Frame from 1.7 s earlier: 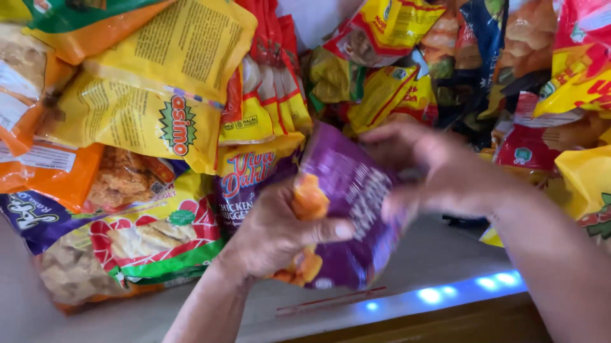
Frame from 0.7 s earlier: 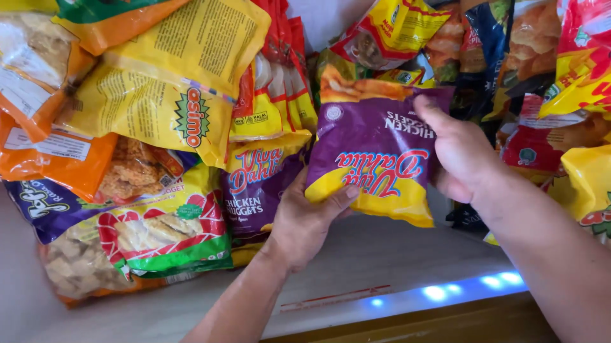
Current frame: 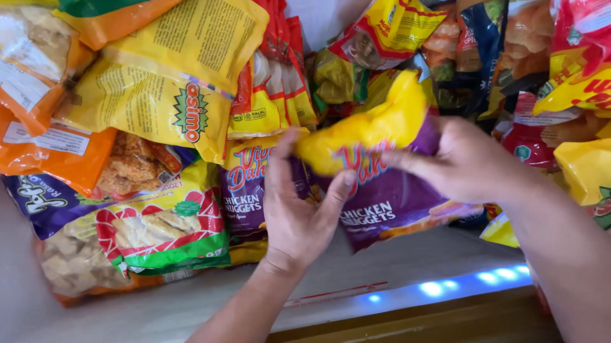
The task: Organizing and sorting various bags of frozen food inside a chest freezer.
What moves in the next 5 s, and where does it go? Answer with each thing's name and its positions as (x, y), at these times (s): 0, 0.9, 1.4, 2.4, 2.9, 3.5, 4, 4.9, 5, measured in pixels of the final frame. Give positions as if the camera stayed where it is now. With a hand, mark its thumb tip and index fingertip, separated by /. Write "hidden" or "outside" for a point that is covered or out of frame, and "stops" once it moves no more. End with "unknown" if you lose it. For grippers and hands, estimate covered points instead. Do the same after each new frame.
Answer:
purple and yellow Viva Dahlia chicken nuggets bag: (382, 171) (374, 182) (370, 161) (279, 184) (275, 182) (271, 178) (264, 182) stops
red and yellow nugget bag: (385, 33) (385, 33) (385, 33) (385, 33) (385, 33) (385, 33) (385, 33) (420, 8) (415, 11)
red and yellow nugget bag: (391, 84) (391, 84) (391, 84) (391, 84) (391, 84) (391, 84) (413, 102) (441, 62) (441, 62)
left hand: (362, 181)/(307, 131) (307, 156)/(335, 155) (349, 179)/(295, 140) (261, 212)/(212, 174) (296, 213)/(225, 168) (297, 211)/(223, 162) (378, 217)/(345, 179) (382, 248)/(372, 203) (382, 248)/(371, 205)
right hand: (389, 168)/(381, 151) (395, 133)/(377, 143) (395, 137)/(383, 135) (296, 170)/(297, 163) (302, 166)/(310, 158) (365, 105)/(358, 123) (364, 127)/(367, 138) (368, 61)/(361, 23) (364, 51)/(352, 19)

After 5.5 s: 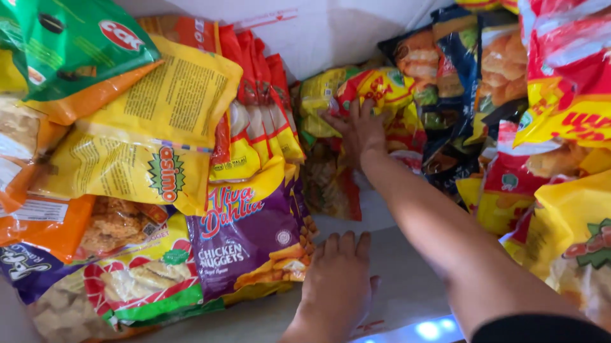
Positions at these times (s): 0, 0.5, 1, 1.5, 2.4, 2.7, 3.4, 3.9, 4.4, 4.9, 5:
purple and yellow Viva Dahlia chicken nuggets bag: hidden hidden (346, 137) (351, 133) (354, 137) (375, 207) (362, 232) (327, 167) (355, 176) (355, 187) (353, 192)
red and yellow nugget bag: (377, 95) (396, 147) (408, 207) (389, 232) stops
yellow and green frozen food bag: (323, 100) (333, 131) (341, 228) stops
left hand: (374, 286)/(361, 237) (372, 284)/(360, 235) (367, 284)/(355, 244) (358, 280)/(356, 246) (374, 273)/(363, 222) (388, 250)/(327, 186) (341, 227)/(343, 199) (317, 213)/(308, 175) (334, 235)/(328, 175) (362, 256)/(339, 184) (362, 255)/(339, 184)
right hand: (344, 146)/(320, 108) (354, 165)/(356, 165) (357, 216)/(356, 206) (338, 151)/(321, 132) (361, 136)/(366, 126) (389, 164)/(385, 175) (393, 210)/(361, 182) (376, 200)/(359, 175) (391, 142)/(365, 138) (387, 190)/(360, 161) (380, 197)/(359, 163)

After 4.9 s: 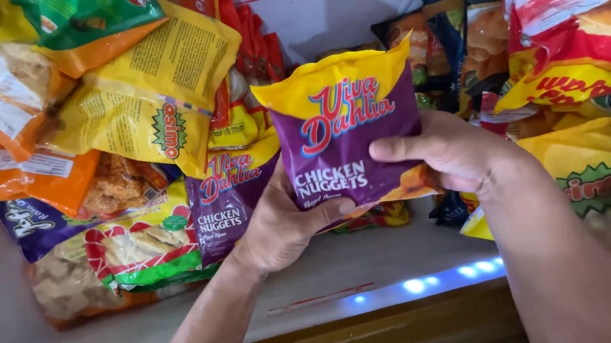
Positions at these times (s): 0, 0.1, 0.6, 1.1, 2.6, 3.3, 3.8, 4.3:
purple and yellow Viva Dahlia chicken nuggets bag: (346, 135) (345, 141) (339, 136) (332, 168) (229, 283) (224, 273) stops
left hand: (352, 206)/(332, 146) (352, 205)/(332, 146) (299, 156)/(318, 166) (251, 146)/(248, 122) (261, 219)/(265, 185) (266, 217)/(264, 175) (351, 229)/(342, 194) (338, 227)/(334, 183)
right hand: (375, 150)/(352, 130) (369, 158)/(351, 132) (389, 96)/(364, 107) (364, 172)/(348, 149) (268, 298)/(241, 280) (350, 201)/(355, 210) (365, 173)/(370, 176) (340, 130)/(345, 121)

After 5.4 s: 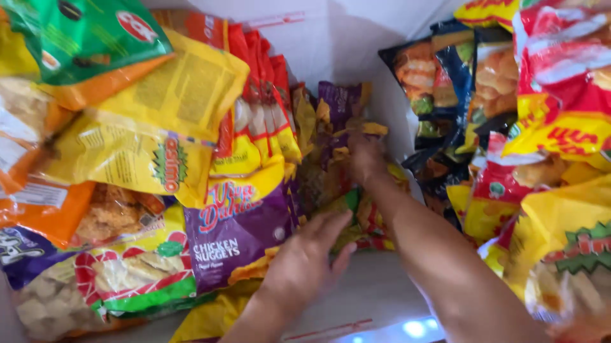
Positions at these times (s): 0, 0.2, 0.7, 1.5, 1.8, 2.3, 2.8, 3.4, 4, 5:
purple and yellow Viva Dahlia chicken nuggets bag: (348, 143) (342, 159) (358, 208) (422, 302) (379, 264) (375, 286) (341, 241) (323, 314) (243, 317) (241, 306)
left hand: (350, 249)/(346, 215) (353, 250)/(344, 222) (306, 201)/(380, 199) outside/(362, 256) (361, 287)/(354, 238) (365, 299)/(352, 227) (276, 222)/(295, 193) (256, 268)/(256, 227) (259, 267)/(257, 221) (263, 262)/(261, 218)
right hand: (354, 151)/(351, 146) (352, 160)/(360, 161) (379, 237)/(405, 240) (446, 289)/(405, 199) (400, 244)/(379, 186) (412, 256)/(373, 186) (391, 297)/(358, 230) outside/(343, 277) (297, 322)/(262, 293) (287, 311)/(261, 286)

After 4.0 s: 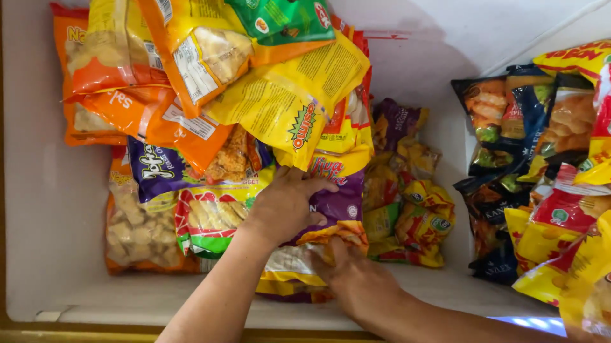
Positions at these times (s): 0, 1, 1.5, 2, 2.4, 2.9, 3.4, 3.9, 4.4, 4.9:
purple and yellow Viva Dahlia chicken nuggets bag: (398, 124) (398, 124) (398, 124) (398, 124) (398, 124) (398, 124) (398, 124) (398, 124) (398, 124) (414, 126)
left hand: (325, 227)/(335, 187) (327, 224)/(336, 187) (334, 245)/(339, 188) (330, 250)/(325, 251) (326, 253)/(316, 248) (339, 207)/(338, 195) (333, 216)/(340, 196) (398, 229)/(401, 210) (410, 203)/(411, 168) (390, 175)/(391, 161)
right hand: (339, 285)/(313, 254) (330, 275)/(311, 248) (335, 288)/(329, 263) (324, 296)/(318, 293) (342, 306)/(348, 300) (305, 306)/(280, 280) (369, 244)/(374, 243) (402, 203)/(404, 179) (394, 174)/(396, 161) (381, 151)/(388, 123)

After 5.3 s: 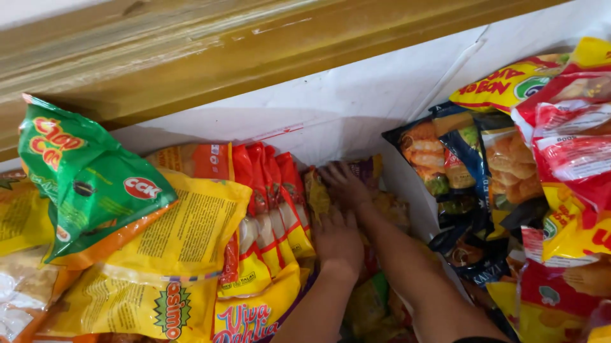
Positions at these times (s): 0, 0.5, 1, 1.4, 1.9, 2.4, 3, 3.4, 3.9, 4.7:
purple and yellow Viva Dahlia chicken nuggets bag: (355, 176) (359, 175) (365, 200) (391, 268) outside outside outside outside outside outside
left hand: (350, 231)/(348, 209) (351, 235)/(344, 208) (383, 248)/(366, 228) (343, 231)/(353, 206) outside/(311, 320) outside/(241, 310) outside/(217, 319) outside (200, 334)/(192, 317) (237, 338)/(173, 315)
right hand: (335, 192)/(326, 175) (353, 185)/(353, 172) (364, 191)/(379, 185) (424, 196)/(405, 186) outside/(366, 297) (388, 280)/(369, 262) (337, 342)/(330, 307) outside outside (293, 320)/(289, 291)

